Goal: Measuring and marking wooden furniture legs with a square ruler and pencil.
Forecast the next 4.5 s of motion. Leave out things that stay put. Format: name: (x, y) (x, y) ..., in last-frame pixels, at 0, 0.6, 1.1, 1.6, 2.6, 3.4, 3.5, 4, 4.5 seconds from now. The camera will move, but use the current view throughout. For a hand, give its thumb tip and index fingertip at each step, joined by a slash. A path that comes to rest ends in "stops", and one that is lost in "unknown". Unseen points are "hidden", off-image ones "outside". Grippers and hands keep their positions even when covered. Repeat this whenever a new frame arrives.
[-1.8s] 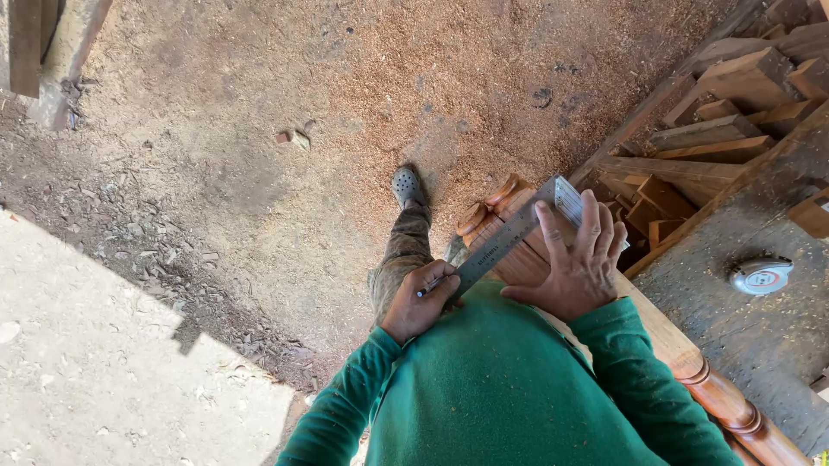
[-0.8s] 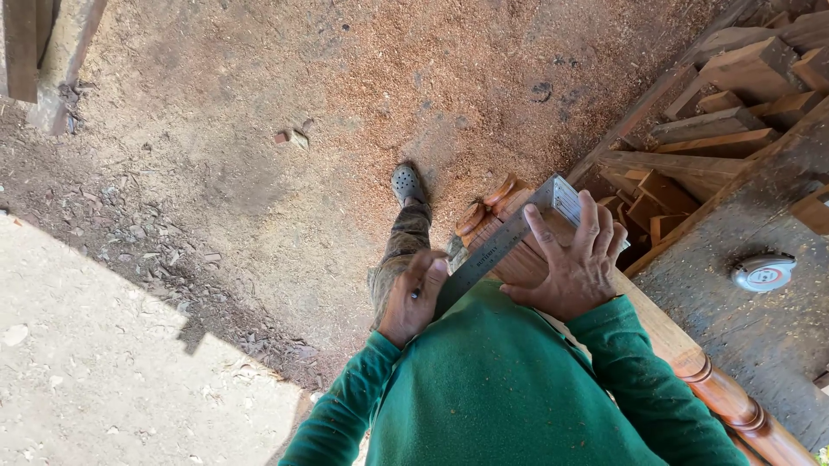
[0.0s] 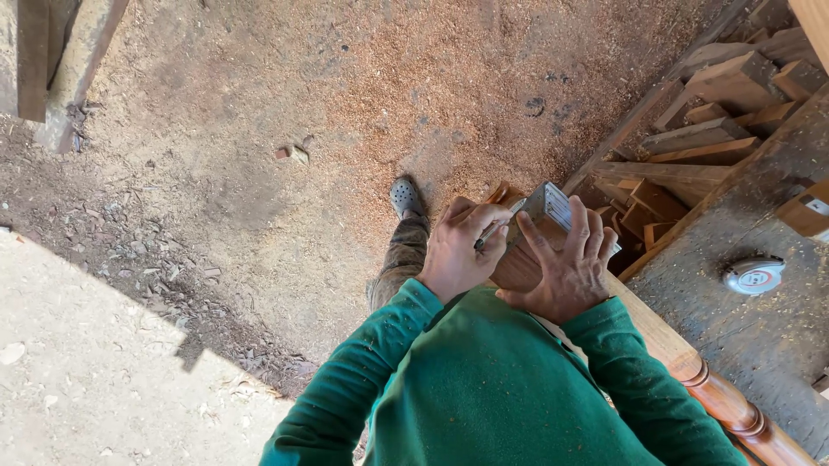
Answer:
metal try square: (531, 215) (527, 216) (513, 229) (512, 233) (576, 327) (574, 331) (574, 331) (576, 334) (567, 329)
pencil: (497, 225) (484, 241) (466, 261) (420, 259) (447, 232) (458, 246) (459, 246) (461, 247) (470, 242)
left hand: (499, 229)/(509, 216) (496, 230)/(502, 228) (468, 261)/(477, 255) (432, 276)/(440, 265) (468, 281)/(471, 252) (469, 282)/(476, 262) (467, 282)/(478, 260) (469, 282)/(480, 260) (469, 249)/(485, 238)
right hand: (499, 293)/(523, 209) (496, 289)/(523, 210) (498, 289)/(523, 211) (499, 288)/(525, 212) (616, 373)/(615, 365) (600, 375)/(597, 371) stops

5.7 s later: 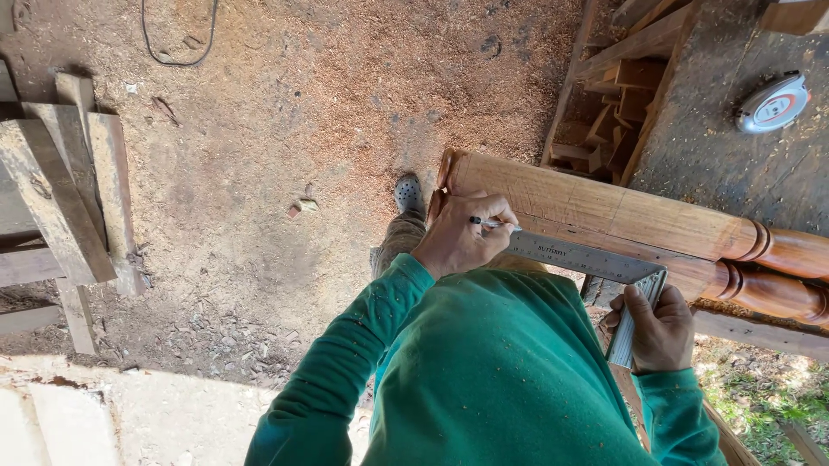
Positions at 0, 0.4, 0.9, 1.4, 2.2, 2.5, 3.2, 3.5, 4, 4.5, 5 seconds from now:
metal try square: (593, 260) (594, 261) (594, 261) (595, 261) (543, 207) (548, 211) (546, 216) stops
pencil: (494, 224) (495, 224) (495, 223) (483, 223) (484, 313) stops
left hand: (506, 228)/(509, 229) (507, 229)/(509, 229) (508, 227)/(509, 228) (510, 221)/(517, 217) (505, 311)/(502, 304) (506, 304)/(506, 303) stops
right hand: (634, 291)/(636, 289) (633, 291)/(636, 287) (634, 291)/(636, 288) (639, 292)/(639, 288) (584, 178)/(581, 141) (552, 269)/(560, 170) (546, 271)/(551, 172) stops

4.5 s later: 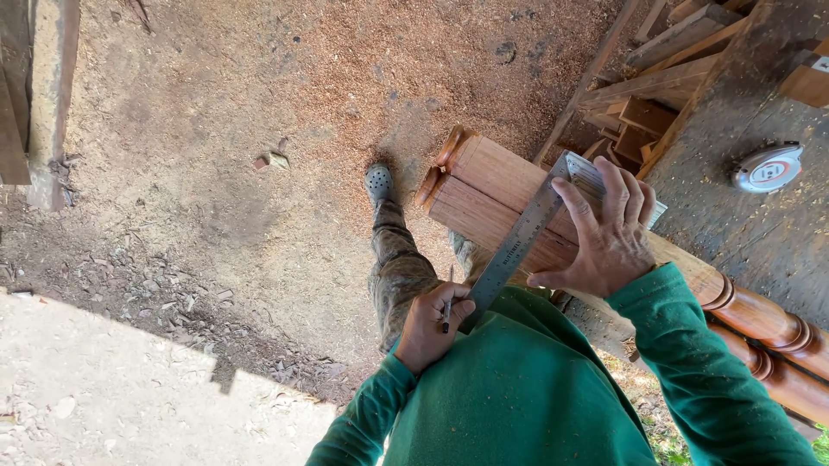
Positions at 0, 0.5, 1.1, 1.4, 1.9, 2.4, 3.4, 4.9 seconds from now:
metal try square: (535, 217) (534, 217) (535, 218) (536, 219) (535, 219) (539, 208) (533, 215) (308, 68)
pencil: (448, 304) (448, 304) (446, 305) (447, 304) (442, 313) (507, 219) (496, 250) hidden
left hand: (470, 298)/(472, 296) (471, 298)/(471, 296) (469, 299)/(471, 297) (470, 299)/(471, 297) (470, 296)/(471, 295) (514, 217)/(521, 207) (510, 232)/(517, 227) (371, 166)/(359, 180)
right hand: (523, 279)/(556, 172) (522, 279)/(557, 171) (523, 275)/(555, 173) (524, 274)/(555, 174) (529, 273)/(552, 176) (530, 272)/(552, 182) (527, 274)/(549, 185) (717, 330)/(771, 337)

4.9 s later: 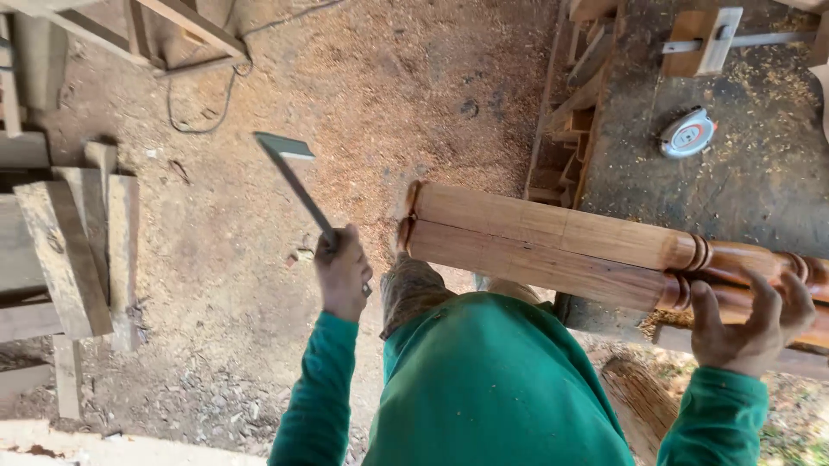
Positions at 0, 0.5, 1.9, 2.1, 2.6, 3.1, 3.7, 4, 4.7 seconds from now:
metal try square: (288, 175) (375, 139) (391, 123) (401, 116) (426, 112) (400, 56) (376, 73) (428, 139) (508, 213)
pencil: hidden hidden hidden hidden hidden hidden hidden (412, 264) (412, 298)
turned wooden furniture leg: (641, 243) (641, 243) (687, 245) (695, 243) (678, 241) (664, 212) (634, 235) (642, 223) (642, 223)
left hand: (353, 229)/(346, 243) (388, 211)/(377, 216) (402, 196)/(394, 206) (411, 195)/(399, 203) (420, 180)/(412, 192) (423, 157)/(408, 158) (396, 158)/(394, 153) (435, 242)/(438, 237) (435, 301)/(437, 284)
right hand: (700, 283)/(744, 273) (634, 337)/(678, 331) (759, 298)/(804, 251) (751, 294)/(780, 250) (721, 287)/(754, 246) (715, 264)/(763, 229) (718, 279)/(739, 228) (611, 199)/(660, 136) (545, 185)/(550, 150)

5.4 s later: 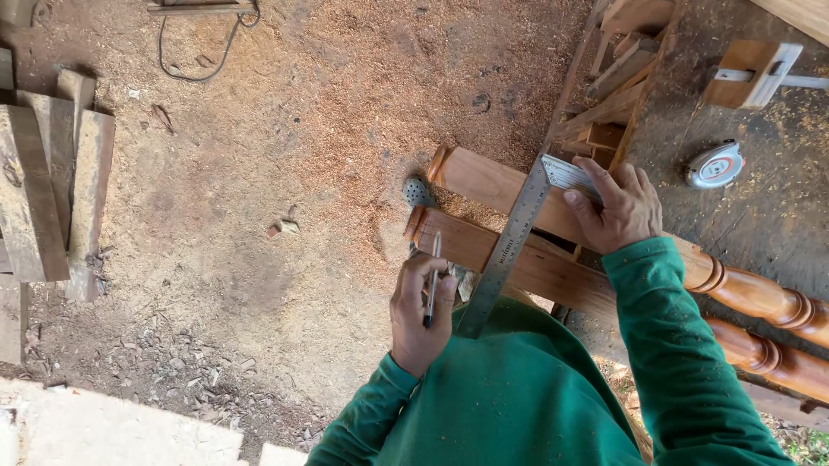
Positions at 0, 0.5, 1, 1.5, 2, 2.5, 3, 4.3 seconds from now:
metal try square: (522, 217) (528, 206) (531, 200) (520, 200) (447, 188) (403, 182) (392, 181) (402, 152)
pencil: (431, 281) (477, 247) (497, 200) (476, 236) (385, 252) (377, 250) (375, 244) (436, 206)
left hand: (443, 276)/(442, 259) (482, 242)/(486, 236) (502, 196)/(504, 188) (483, 232)/(488, 233) (391, 248)/(393, 239) (382, 246)/(383, 239) (379, 243)/(379, 236) (439, 190)/(442, 180)
right hand: (567, 195)/(576, 157) (565, 194)/(576, 155) (566, 193)/(578, 160) (566, 194)/(578, 160) (518, 176)/(530, 141) (504, 168)/(508, 131) (493, 217)/(511, 128) (493, 214)/(508, 131)

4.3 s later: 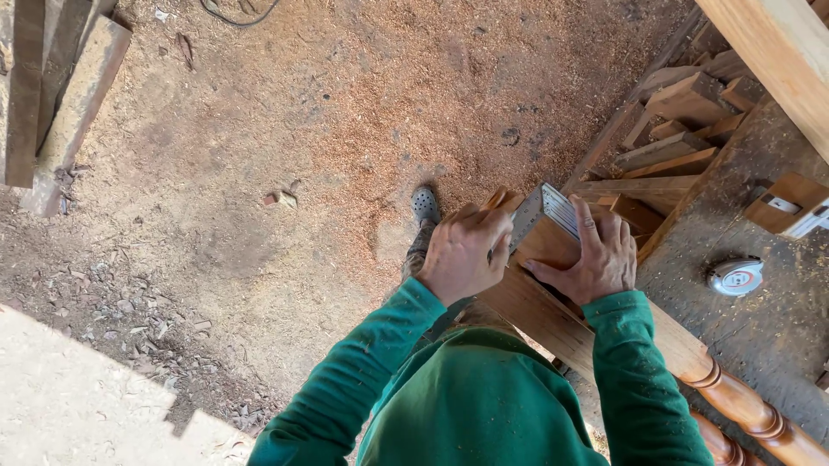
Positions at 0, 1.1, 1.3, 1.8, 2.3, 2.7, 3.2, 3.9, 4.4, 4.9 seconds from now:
metal try square: (528, 214) outside outside outside (712, 457) outside stops
pencil: (494, 249) hidden hidden hidden hidden (382, 332) (382, 321) (378, 321) stops
curved wooden template piece: hidden outside outside outside outside (591, 217) (540, 200) (532, 203) stops
left hand: (501, 234)/(508, 226) (548, 362)/(556, 349) (529, 360)/(533, 346) (524, 338)/(512, 332) (490, 343)/(478, 336) (391, 341)/(382, 333) (387, 332)/(380, 325) (381, 330)/(376, 324) (385, 337)/(377, 330) (383, 337)/(375, 329)
right hand: (532, 266)/(576, 196) (717, 350)/(730, 336) (825, 359)/outside (810, 326)/outside (821, 353)/outside (577, 258)/(611, 243) (553, 243)/(585, 229) (548, 252)/(578, 228) stops

